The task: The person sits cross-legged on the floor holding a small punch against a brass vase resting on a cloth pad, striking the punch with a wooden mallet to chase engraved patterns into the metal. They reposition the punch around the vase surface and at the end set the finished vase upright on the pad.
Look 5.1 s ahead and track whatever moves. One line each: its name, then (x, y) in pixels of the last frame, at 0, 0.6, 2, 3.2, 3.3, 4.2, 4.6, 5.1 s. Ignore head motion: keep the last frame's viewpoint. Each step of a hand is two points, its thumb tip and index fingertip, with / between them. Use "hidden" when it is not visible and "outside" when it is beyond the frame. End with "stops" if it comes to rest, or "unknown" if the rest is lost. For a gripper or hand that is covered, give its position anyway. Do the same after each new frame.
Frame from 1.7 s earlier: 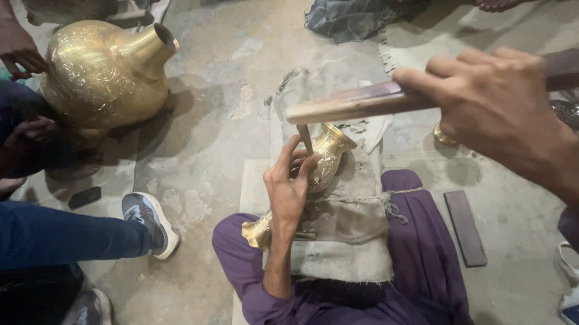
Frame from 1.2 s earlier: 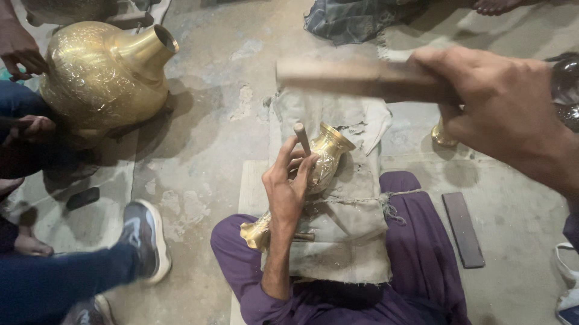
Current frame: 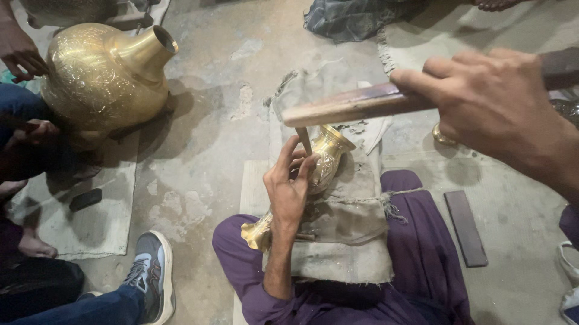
wooden mallet stick: (430, 93) (435, 95) (412, 75) (412, 72) (431, 101) (432, 101) (422, 87) (432, 101)
right hand: (430, 101)/(399, 78) (448, 99)/(418, 79) (431, 95)/(413, 59) (443, 117)/(417, 76) (445, 121)/(419, 83) (445, 121)/(422, 85) (435, 112)/(422, 69) (446, 120)/(428, 82)

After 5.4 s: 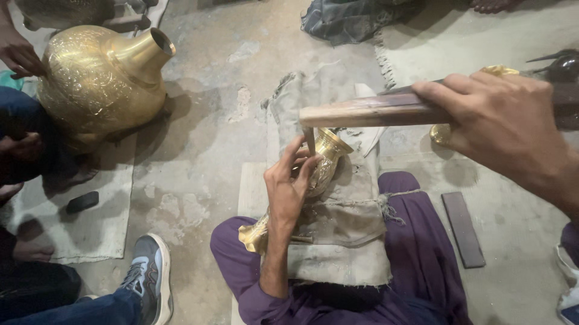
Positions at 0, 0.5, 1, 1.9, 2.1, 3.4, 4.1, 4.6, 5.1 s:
wooden mallet stick: (430, 108) (412, 91) (375, 110) (330, 96) (333, 97) (378, 142) (345, 150) (350, 142) (402, 127)
small metal punch: (310, 142) (314, 141) (237, 198) (240, 187) (242, 187) (291, 168) hidden hidden (296, 168)
left hand: (316, 159)/(304, 134) (314, 159)/(308, 133) (252, 202)/(227, 192) (254, 189)/(233, 180) (255, 191)/(234, 182) (306, 169)/(289, 161) stops
right hand: (440, 124)/(424, 91) (429, 129)/(416, 96) (369, 147)/(369, 110) (324, 122)/(333, 91) (327, 125)/(332, 93) (399, 182)/(397, 136) (372, 146)/(327, 133) (370, 135)/(329, 116) (398, 126)/(362, 109)

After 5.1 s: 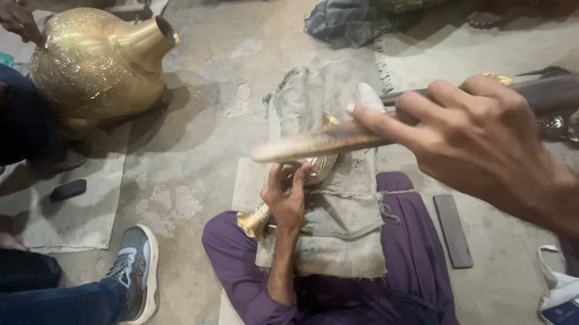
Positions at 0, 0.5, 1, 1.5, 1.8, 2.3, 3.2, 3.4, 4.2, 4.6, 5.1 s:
wooden mallet stick: (403, 125) (402, 111) (405, 116) (410, 113) (401, 123) (391, 125) (414, 121) (409, 121) (395, 118) (419, 123) (419, 117)
right hand: (399, 123)/(365, 106) (387, 113)/(356, 101) (400, 114)/(372, 99) (428, 116)/(390, 101) (407, 116)/(374, 98) (402, 117)/(380, 101) (425, 126)/(400, 102) (421, 128)/(395, 103) (412, 126)/(387, 105) (428, 130)/(400, 109) (418, 120)/(391, 104)

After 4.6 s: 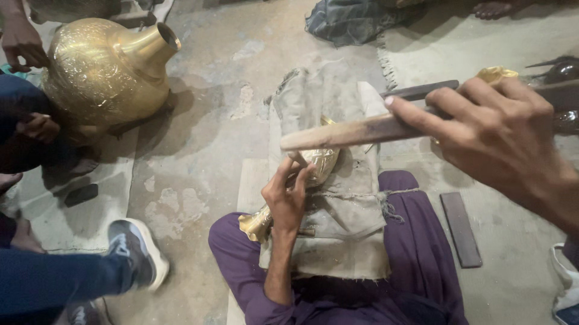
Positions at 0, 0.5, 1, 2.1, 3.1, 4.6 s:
right hand: (431, 127)/(401, 107) (419, 117)/(392, 102) (422, 117)/(392, 99) (420, 114)/(399, 95) (422, 115)/(396, 103) (436, 125)/(409, 106)

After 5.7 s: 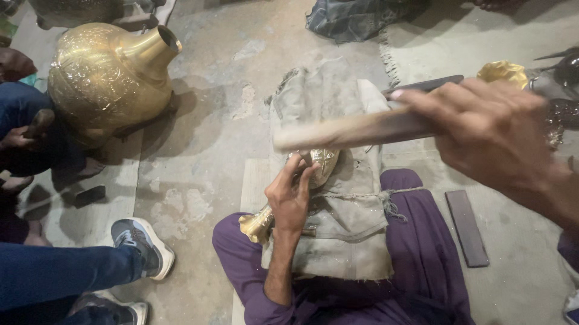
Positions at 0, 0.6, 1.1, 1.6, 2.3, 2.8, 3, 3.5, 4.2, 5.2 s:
wooden mallet stick: (412, 122) (413, 119) (410, 124) (414, 120) (413, 112) (424, 116) (433, 122) (419, 121) (420, 123) (423, 125)
right hand: (420, 117)/(401, 98) (431, 122)/(413, 110) (427, 120)/(410, 108) (424, 124)/(407, 112) (427, 125)/(411, 104) (425, 126)/(420, 108) (438, 125)/(426, 108) (424, 118)/(417, 94) (428, 121)/(424, 103) (430, 120)/(421, 100)

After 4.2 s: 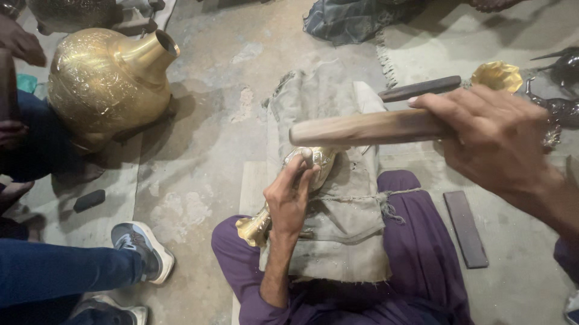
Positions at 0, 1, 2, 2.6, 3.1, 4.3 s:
wooden mallet stick: (416, 125) (419, 126) (423, 125) (429, 111) (439, 127) (426, 120)
right hand: (424, 122)/(420, 104) (426, 121)/(417, 102) (430, 130)/(427, 98) (438, 127)/(425, 107) (448, 121)/(432, 109) (440, 130)/(430, 107)

